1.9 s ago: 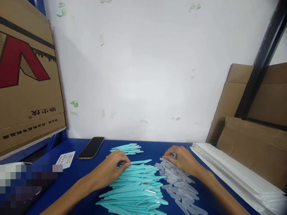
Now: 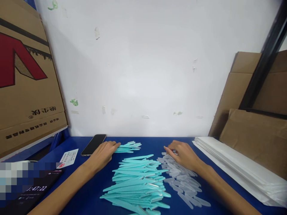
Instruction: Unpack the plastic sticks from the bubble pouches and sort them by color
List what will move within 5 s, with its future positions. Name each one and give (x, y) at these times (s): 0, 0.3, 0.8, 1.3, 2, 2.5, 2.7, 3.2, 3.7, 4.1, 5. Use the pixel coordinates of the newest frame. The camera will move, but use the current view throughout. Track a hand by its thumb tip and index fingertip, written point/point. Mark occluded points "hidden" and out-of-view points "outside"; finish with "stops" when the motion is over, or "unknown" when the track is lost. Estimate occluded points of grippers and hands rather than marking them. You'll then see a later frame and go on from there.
bunch of teal plastic sticks: (127, 145) (129, 140) (145, 154) (146, 157) (146, 155) (134, 143) (131, 141) (136, 151) (140, 158) (132, 149) (141, 157)
teal plastic stick: hidden hidden hidden hidden (152, 151) (162, 139) (158, 145) (148, 153) hidden hidden hidden
left hand: (107, 151)/(121, 146) (114, 144)/(123, 140) (130, 154)/(141, 152) (140, 163)/(140, 160) (138, 162)/(136, 164) (125, 146)/(123, 153) (128, 145)/(125, 155) (143, 159)/(141, 159) (143, 165)/(134, 178) (135, 151)/(133, 165) (140, 162)/(138, 176)
right hand: (165, 148)/(170, 157) (168, 143)/(162, 141) (156, 154)/(153, 151) (154, 149)/(154, 154) (153, 146)/(151, 151) (170, 134)/(167, 137) (164, 139)/(160, 142) (153, 147)/(150, 158) (156, 147)/(153, 153) (169, 143)/(170, 148) (156, 153)/(154, 152)

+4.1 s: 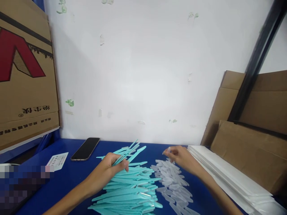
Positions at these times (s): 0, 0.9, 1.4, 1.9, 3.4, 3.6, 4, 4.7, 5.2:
bunch of teal plastic sticks: (126, 155) (135, 164) (136, 167) (134, 164) (130, 167) (130, 167) (130, 167) (130, 167) hidden
bunch of teal plastic sticks: (119, 152) (119, 152) (119, 152) (119, 152) (119, 152) (119, 152) (121, 153) (116, 149) (136, 153)
left hand: (130, 158)/(126, 172) (134, 169)/(131, 184) (136, 170)/(127, 186) (130, 165)/(124, 175) (118, 152)/(118, 155) (113, 151)/(112, 154) (112, 157)/(114, 161) (104, 151)/(114, 151) (129, 160)/(131, 160)
right hand: (163, 151)/(164, 156) (150, 161)/(148, 159) (144, 166)/(145, 174) (160, 154)/(166, 166) (159, 158)/(157, 162) (159, 158)/(157, 162) (158, 159)/(156, 163) (157, 159)/(156, 163) (158, 155)/(153, 141)

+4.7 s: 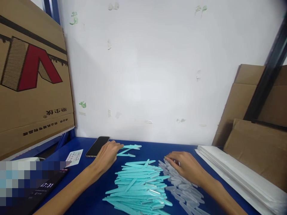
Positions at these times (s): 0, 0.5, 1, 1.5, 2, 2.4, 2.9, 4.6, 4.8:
bunch of teal plastic sticks: (127, 147) (146, 151) (152, 163) (152, 165) (153, 168) (146, 155) (143, 162) (147, 164) (147, 164)
left hand: (115, 150)/(124, 149) (139, 158)/(141, 158) (148, 168)/(147, 179) (150, 173)/(148, 184) (153, 175)/(143, 188) (143, 163)/(132, 176) (137, 164)/(134, 173) (142, 173)/(148, 162) (149, 189)/(157, 176)
right hand: (166, 158)/(165, 163) (167, 154)/(162, 141) (159, 153)/(161, 170) (156, 155)/(153, 156) (159, 152)/(156, 165) (190, 133)/(184, 141) (170, 156)/(178, 168) unknown

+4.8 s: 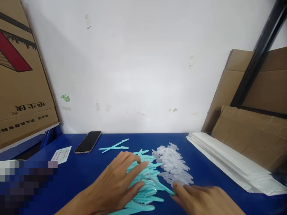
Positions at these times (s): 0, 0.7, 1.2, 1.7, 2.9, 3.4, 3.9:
teal plastic stick: hidden hidden (165, 152) (130, 143) hidden hidden hidden
left hand: (140, 179)/(148, 166) (161, 160)/(162, 161) (159, 144)/(167, 145) (131, 143)/(132, 144) (141, 170)/(141, 155) (144, 174)/(143, 155) (145, 172)/(146, 156)

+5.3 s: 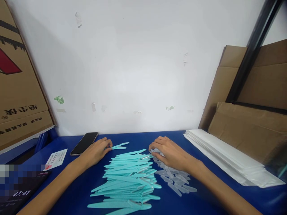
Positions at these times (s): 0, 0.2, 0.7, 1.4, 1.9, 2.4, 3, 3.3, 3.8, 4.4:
pair of teal plastic sticks: (117, 147) (116, 147) (120, 137) (139, 150) (138, 150) (125, 144) (124, 150) (123, 151) stops
left hand: (111, 147)/(110, 149) (108, 148)/(110, 151) (111, 140)/(116, 139) (131, 151)/(133, 153) (128, 148)/(128, 155) (119, 144)/(119, 149) (120, 148)/(120, 152) (119, 149)/(120, 153) (112, 144)/(112, 147) (112, 143)/(113, 140)
right hand: (153, 153)/(150, 152) (152, 153)/(150, 152) (150, 148)/(146, 135) (147, 147)/(145, 152) (153, 143)/(149, 148) (163, 137)/(163, 143) (165, 146)/(162, 147) (163, 146)/(162, 147) (168, 132)/(168, 138) (171, 133)/(169, 131)

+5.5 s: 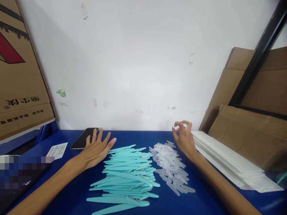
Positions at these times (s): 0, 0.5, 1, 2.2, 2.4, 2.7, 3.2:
left hand: (115, 141)/(110, 133) (114, 138)/(113, 130) (114, 138)/(115, 134) unknown
right hand: (174, 129)/(173, 126) (175, 131)/(174, 128) (172, 133)/(172, 132) unknown

